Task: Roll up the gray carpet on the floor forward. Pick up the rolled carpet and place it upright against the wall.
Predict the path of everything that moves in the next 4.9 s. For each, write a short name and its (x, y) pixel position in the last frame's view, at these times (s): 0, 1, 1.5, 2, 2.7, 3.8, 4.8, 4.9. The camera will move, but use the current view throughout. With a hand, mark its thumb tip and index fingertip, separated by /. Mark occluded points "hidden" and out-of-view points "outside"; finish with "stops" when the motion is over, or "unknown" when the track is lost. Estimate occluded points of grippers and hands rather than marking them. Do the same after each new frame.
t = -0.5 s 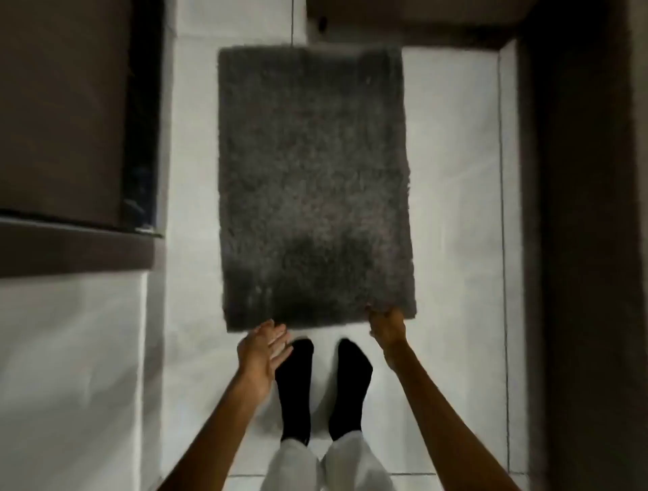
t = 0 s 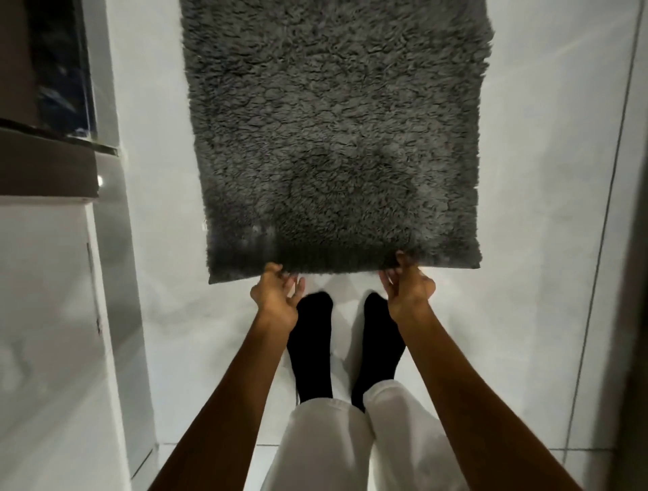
gray shaggy carpet with cream backing: (339, 127) (337, 65) (336, 14) outside outside outside outside outside
left hand: (286, 266)/(289, 269) (298, 211)/(289, 170) (299, 181)/(293, 157) (311, 150)/(298, 113) (320, 39)/outside outside outside outside
right hand: (395, 257)/(397, 262) (382, 174)/(390, 161) (390, 153)/(407, 139) (336, 134)/(366, 95) (341, 6)/outside outside outside outside

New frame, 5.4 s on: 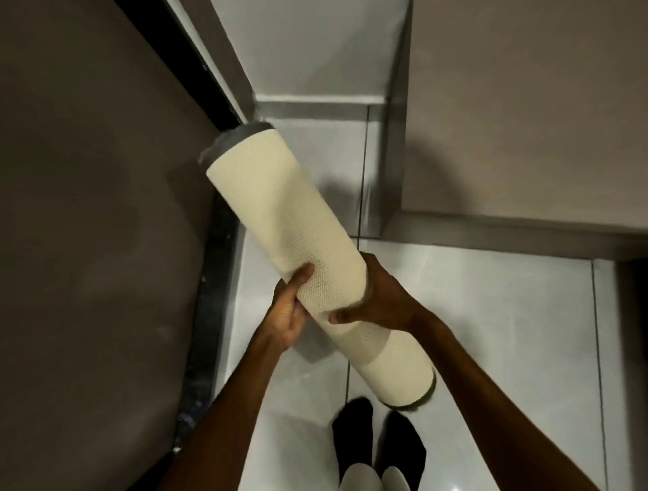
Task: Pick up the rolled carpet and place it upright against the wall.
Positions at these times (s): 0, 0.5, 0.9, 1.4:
gray shaggy carpet with cream backing: (320, 265) (332, 79) (359, 77) (357, 72)
left hand: (319, 270)/(318, 262) (318, 91)/(307, 79) (339, 100)/(341, 77) (330, 87)/(309, 77)
right hand: (331, 320)/(345, 255) (300, 111)/(362, 73) (327, 109)/(373, 88) (316, 131)/(348, 128)

